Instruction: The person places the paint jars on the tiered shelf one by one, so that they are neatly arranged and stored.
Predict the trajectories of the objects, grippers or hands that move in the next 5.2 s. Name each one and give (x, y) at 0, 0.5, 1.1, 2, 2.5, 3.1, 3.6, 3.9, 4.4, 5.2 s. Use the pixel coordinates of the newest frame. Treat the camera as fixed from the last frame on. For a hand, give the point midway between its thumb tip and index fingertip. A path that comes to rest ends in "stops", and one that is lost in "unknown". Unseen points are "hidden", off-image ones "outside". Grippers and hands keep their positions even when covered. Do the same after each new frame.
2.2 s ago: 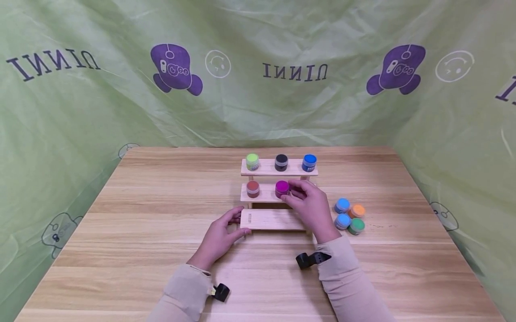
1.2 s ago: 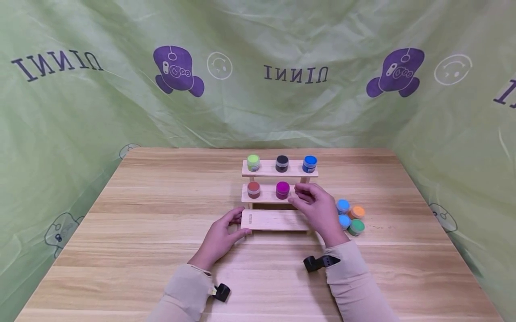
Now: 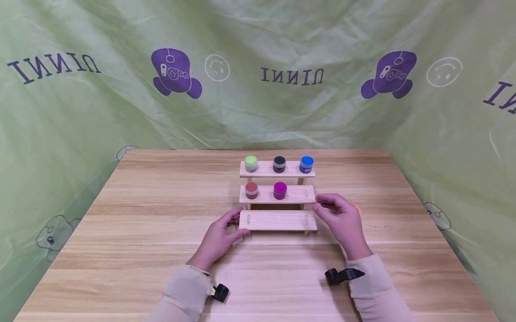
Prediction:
green paint jar: (354, 225) (354, 225) (354, 225) (354, 225) (354, 225) (354, 226) (357, 222) (356, 220) (349, 217) (334, 201)
right hand: (316, 202) (326, 205) (339, 209) (353, 217) (357, 222) (356, 224) (359, 219) (358, 217) (351, 214) (334, 198)

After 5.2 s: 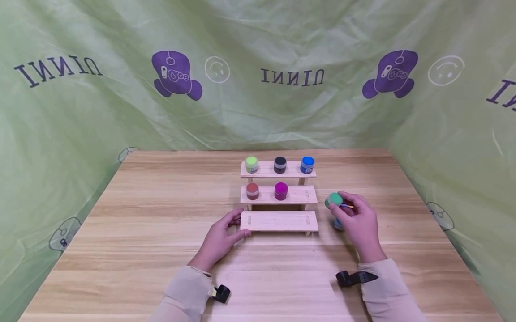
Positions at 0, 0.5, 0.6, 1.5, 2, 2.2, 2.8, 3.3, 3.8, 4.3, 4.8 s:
green paint jar: (335, 201) (327, 197) (325, 196) (316, 193) (311, 191) stops
right hand: (335, 199) (328, 195) (326, 194) (314, 193) (311, 192) (310, 191) (308, 191) (309, 191) (311, 192) (311, 193) (318, 192)

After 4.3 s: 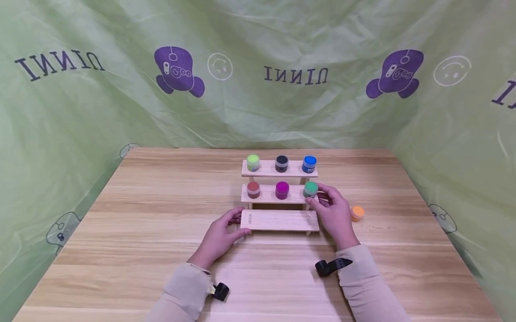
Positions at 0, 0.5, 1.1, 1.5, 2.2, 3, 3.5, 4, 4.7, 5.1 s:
orange paint jar: (356, 213) (356, 213) (356, 213) (356, 213) (356, 213) (356, 213) (354, 214) (355, 213) (356, 208) (346, 206)
right hand: (312, 192) (319, 191) (346, 191) (354, 194) (363, 203) (361, 210) (358, 212) (357, 211) (359, 206) (348, 203)

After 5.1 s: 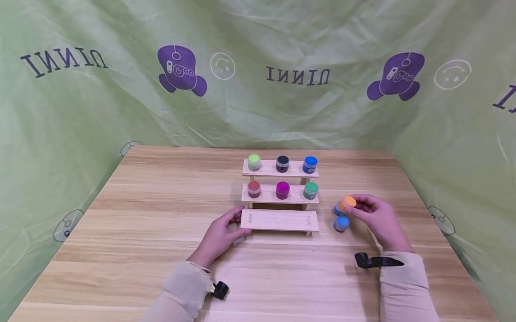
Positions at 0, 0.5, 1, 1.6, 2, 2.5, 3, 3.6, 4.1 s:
orange paint jar: (347, 205) (330, 207) (313, 208) (295, 213) (281, 213) (268, 215) (262, 216) (256, 215) (255, 215)
right hand: (348, 204) (330, 207) (313, 209) (295, 214) (281, 214) (268, 217) (261, 218) (255, 217) (254, 217)

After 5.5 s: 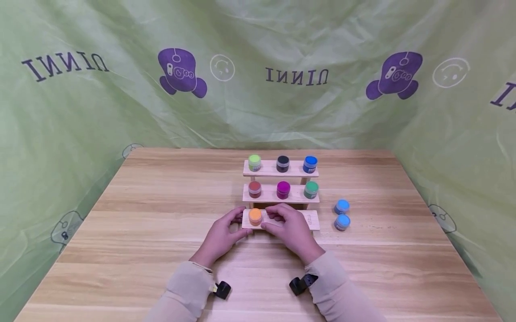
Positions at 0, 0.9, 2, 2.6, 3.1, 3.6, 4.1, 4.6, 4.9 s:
right hand: (263, 219) (273, 222) (274, 222) (285, 222) (298, 222) (321, 215) (340, 210) (343, 212) (342, 215)

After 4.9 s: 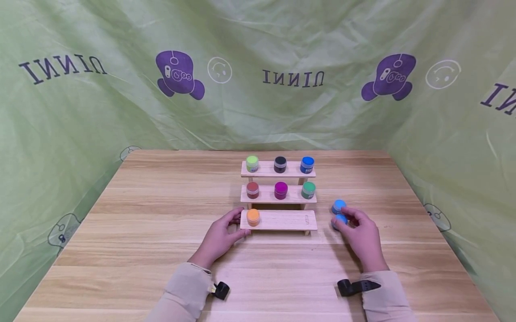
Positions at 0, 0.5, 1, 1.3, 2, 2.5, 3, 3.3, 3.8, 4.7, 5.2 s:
light blue paint jar: (339, 221) (339, 222) (340, 221) (338, 220) (334, 218) (328, 218) (317, 220) (311, 220) (302, 219) (288, 217) (284, 217)
right hand: (339, 214) (340, 219) (340, 219) (338, 217) (333, 213) (327, 216) (315, 219) (309, 220) (300, 219) (286, 218) (282, 217)

